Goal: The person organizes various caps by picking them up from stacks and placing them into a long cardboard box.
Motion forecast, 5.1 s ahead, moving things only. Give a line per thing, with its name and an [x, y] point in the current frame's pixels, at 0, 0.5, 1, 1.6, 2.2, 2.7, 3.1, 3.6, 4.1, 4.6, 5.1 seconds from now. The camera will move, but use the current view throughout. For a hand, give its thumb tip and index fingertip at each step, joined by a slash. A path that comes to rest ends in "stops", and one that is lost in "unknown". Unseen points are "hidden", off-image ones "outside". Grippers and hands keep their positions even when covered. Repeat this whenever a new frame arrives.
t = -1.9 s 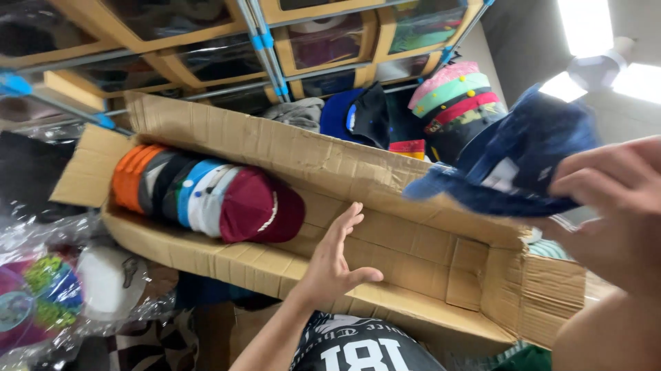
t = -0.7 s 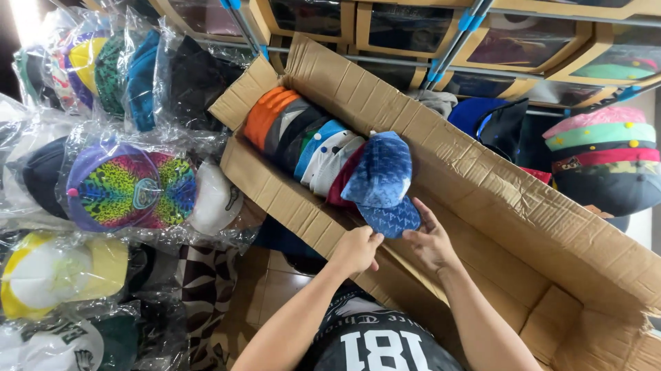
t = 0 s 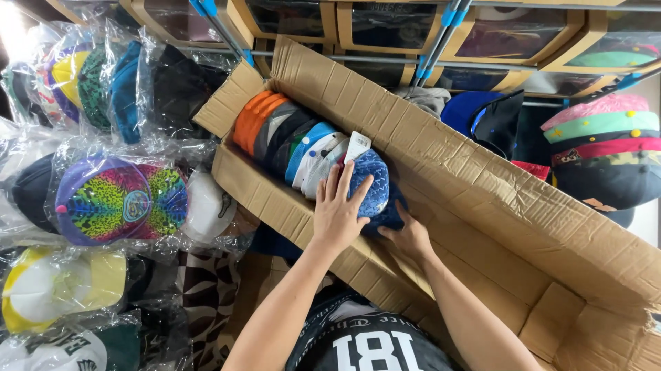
plain dark cap: [611, 184] [611, 184] [611, 184] [611, 184] [615, 197] [623, 137] [520, 110] [511, 118] [511, 118] hidden hidden
camouflage cap: [609, 160] [609, 160] [609, 160] [609, 160] [609, 160] [609, 160] [609, 160] [603, 184] [614, 185] [519, 105] [519, 110]
crimson cap with crimson brim: [605, 148] [605, 148] [605, 148] [605, 148] [605, 148] [605, 148] [605, 148] [605, 148] [605, 148] [605, 148] [611, 180]
left hand: [364, 221]/[370, 177] [362, 213]/[367, 173] [362, 218]/[388, 177] [400, 237]/[405, 198] [402, 231]/[399, 215] stops
right hand: [379, 230]/[395, 202] [372, 233]/[388, 196] [384, 242]/[382, 220] [612, 202]/[607, 199] [639, 217]/[649, 197] outside [496, 119]/[501, 96] [640, 173]/[651, 145] [655, 184]/outside [546, 116]/[539, 99] [619, 180]/[637, 144]

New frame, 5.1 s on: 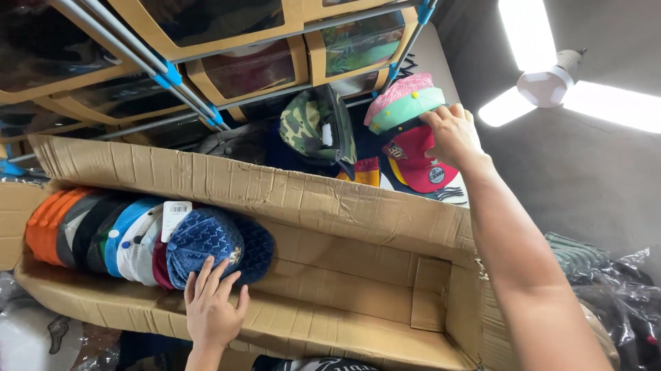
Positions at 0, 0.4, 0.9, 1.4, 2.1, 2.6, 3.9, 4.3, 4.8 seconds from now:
crimson cap with crimson brim: [421, 157] [449, 153] [313, 127] stops
black cap with yellow brim: [403, 128] [403, 128] [403, 128] [413, 158] [413, 148] [425, 175] [346, 151] [354, 149] [366, 145]
mint green cap: [407, 108] [407, 108] [407, 108] [407, 108] [390, 112] [443, 149] [339, 118] [347, 115] [365, 117]
pink patterned cap: [398, 90] [398, 90] [398, 90] [398, 90] [398, 90] [398, 90] [398, 90] [404, 135] [451, 145]
left hand: [243, 285]/[239, 273] [244, 286]/[239, 274] [243, 286]/[239, 275] [241, 285]/[236, 274] [240, 282]/[236, 271] [240, 281]/[236, 271] [341, 166]/[324, 146] [353, 163]/[335, 139] [381, 162]/[363, 123]
right hand: [424, 155]/[424, 121] [468, 149]/[472, 141] [328, 131]/[321, 118] [425, 160]/[426, 140] [416, 122]/[404, 117] [463, 177]/[454, 184] [355, 117]/[354, 112] [396, 143]/[399, 100] [449, 151]/[463, 156]

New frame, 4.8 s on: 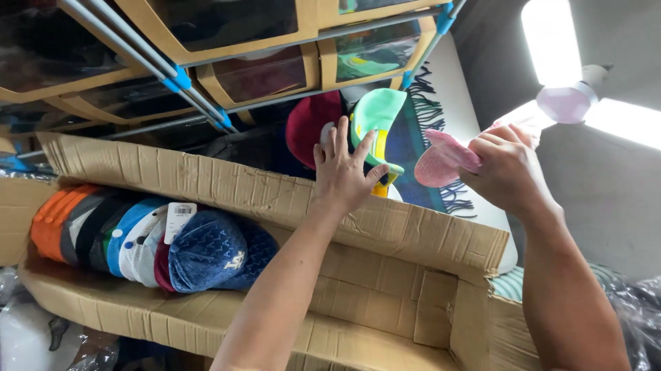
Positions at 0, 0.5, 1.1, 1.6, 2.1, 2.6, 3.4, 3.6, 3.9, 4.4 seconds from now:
black cap with yellow brim: [375, 149] [425, 159] [425, 159] [425, 159] [425, 159] [425, 159] [425, 159] [425, 159] [425, 159] [438, 144]
mint green cap: [376, 122] [452, 177] [452, 177] [452, 177] [452, 177] [452, 177] [452, 177] [452, 177] [458, 155] [470, 109]
pink patterned cap: [465, 155] [323, 216] [170, 319] [202, 300] [230, 267] [224, 252] [229, 257] stops
long cardboard box: [274, 263] [274, 263] [274, 263] [274, 263] [274, 263] [274, 263] [280, 274] [283, 277] [282, 275] [279, 270]
left hand: [390, 169]/[374, 128] [334, 243]/[336, 225] [207, 359]/[204, 358] [123, 333]/[158, 278] [189, 300]/[135, 267] [212, 289]/[201, 255] [309, 363]/[323, 312] [337, 276]/[353, 241] [328, 248]/[341, 229] [324, 248]/[339, 227]
right hand: [461, 160]/[476, 165] [398, 202]/[445, 176] [241, 347]/[259, 288] [288, 280]/[283, 252] [277, 267]/[282, 241] [241, 288]/[246, 248] [378, 267]/[372, 222] [372, 270]/[369, 228] [418, 194]/[439, 191] [453, 152]/[461, 138]

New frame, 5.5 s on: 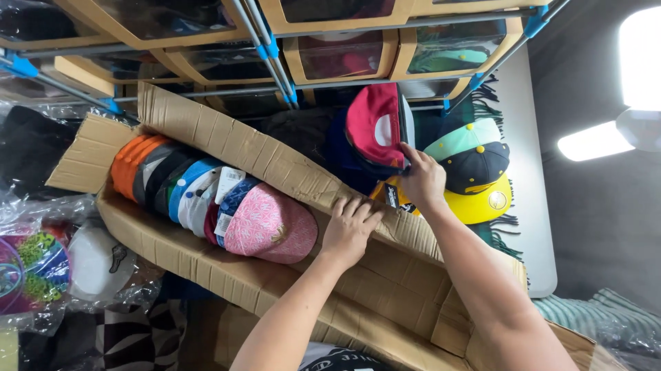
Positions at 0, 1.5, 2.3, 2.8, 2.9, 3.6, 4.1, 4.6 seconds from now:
crimson cap with crimson brim: [379, 126] [476, 135] stops
dark Xavier cap with blue brim: [344, 147] [344, 147] [363, 134] [498, 181] [532, 200] [491, 196] [490, 170] [490, 170]
red cap with white brim: [395, 196] [395, 196] [395, 196] [395, 196] [395, 196] [395, 196] [395, 196] [445, 164]
long cardboard box: [315, 253] [311, 249] [315, 245] [307, 252] [308, 250] [312, 249] [311, 250] [297, 247]
left hand: [367, 232]/[380, 213] [361, 233]/[379, 215] [366, 231]/[379, 215] [362, 232]/[379, 217] [361, 232]/[378, 219] [363, 234]/[377, 222] [362, 236]/[375, 223] [376, 249]/[374, 207]
right hand: [406, 169]/[401, 142] [506, 161]/[525, 132] [375, 181]/[379, 154] [535, 154]/[541, 146] [567, 167]/[563, 161] [462, 205]/[536, 183] [439, 178]/[468, 153] [449, 204]/[449, 213]

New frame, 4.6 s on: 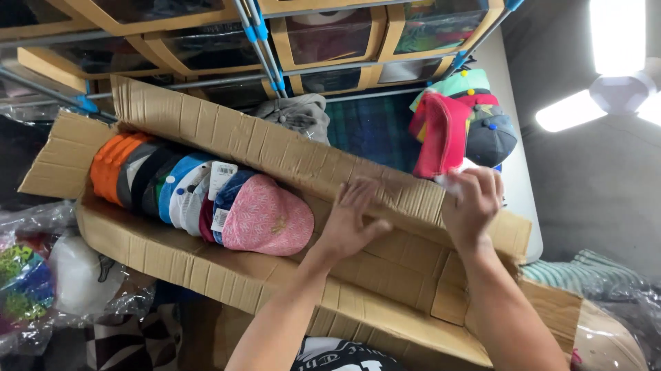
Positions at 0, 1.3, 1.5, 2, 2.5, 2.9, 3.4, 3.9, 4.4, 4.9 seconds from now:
red cap with white brim: [442, 136] [289, 217] [286, 214] [281, 212] [282, 210] [273, 200] stops
dark green smiley cap: hidden outside outside outside outside outside outside outside outside [398, 282]
left hand: [384, 224]/[377, 184] [255, 259]/[250, 216] [253, 241]/[266, 220] [262, 242]/[286, 220] [292, 270]/[299, 235] outside outside outside outside [364, 334]/[362, 276]
right hand: [450, 174]/[451, 183] [286, 248]/[305, 216] [273, 255]/[291, 211] [284, 327]/[317, 282] [291, 330]/[324, 304] [348, 302]/[354, 288] outside outside outside [438, 327]/[459, 302]

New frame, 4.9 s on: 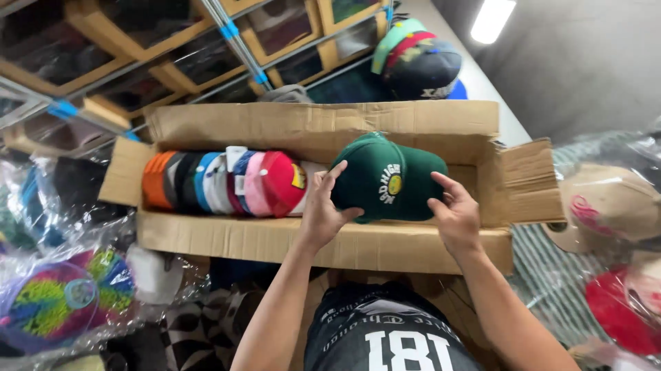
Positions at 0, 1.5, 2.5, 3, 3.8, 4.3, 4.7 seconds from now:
dark green smiley cap: [386, 179] [292, 182] [305, 183] [327, 187] hidden hidden hidden
left hand: [362, 210]/[343, 160] [284, 202]/[279, 155] [302, 207]/[312, 175] [352, 197]/[348, 160] [468, 264]/[462, 221] [600, 327]/[609, 286] outside
right hand: [430, 200]/[438, 172] [289, 225]/[303, 185] [332, 265]/[344, 234] [439, 278]/[447, 273] outside outside outside

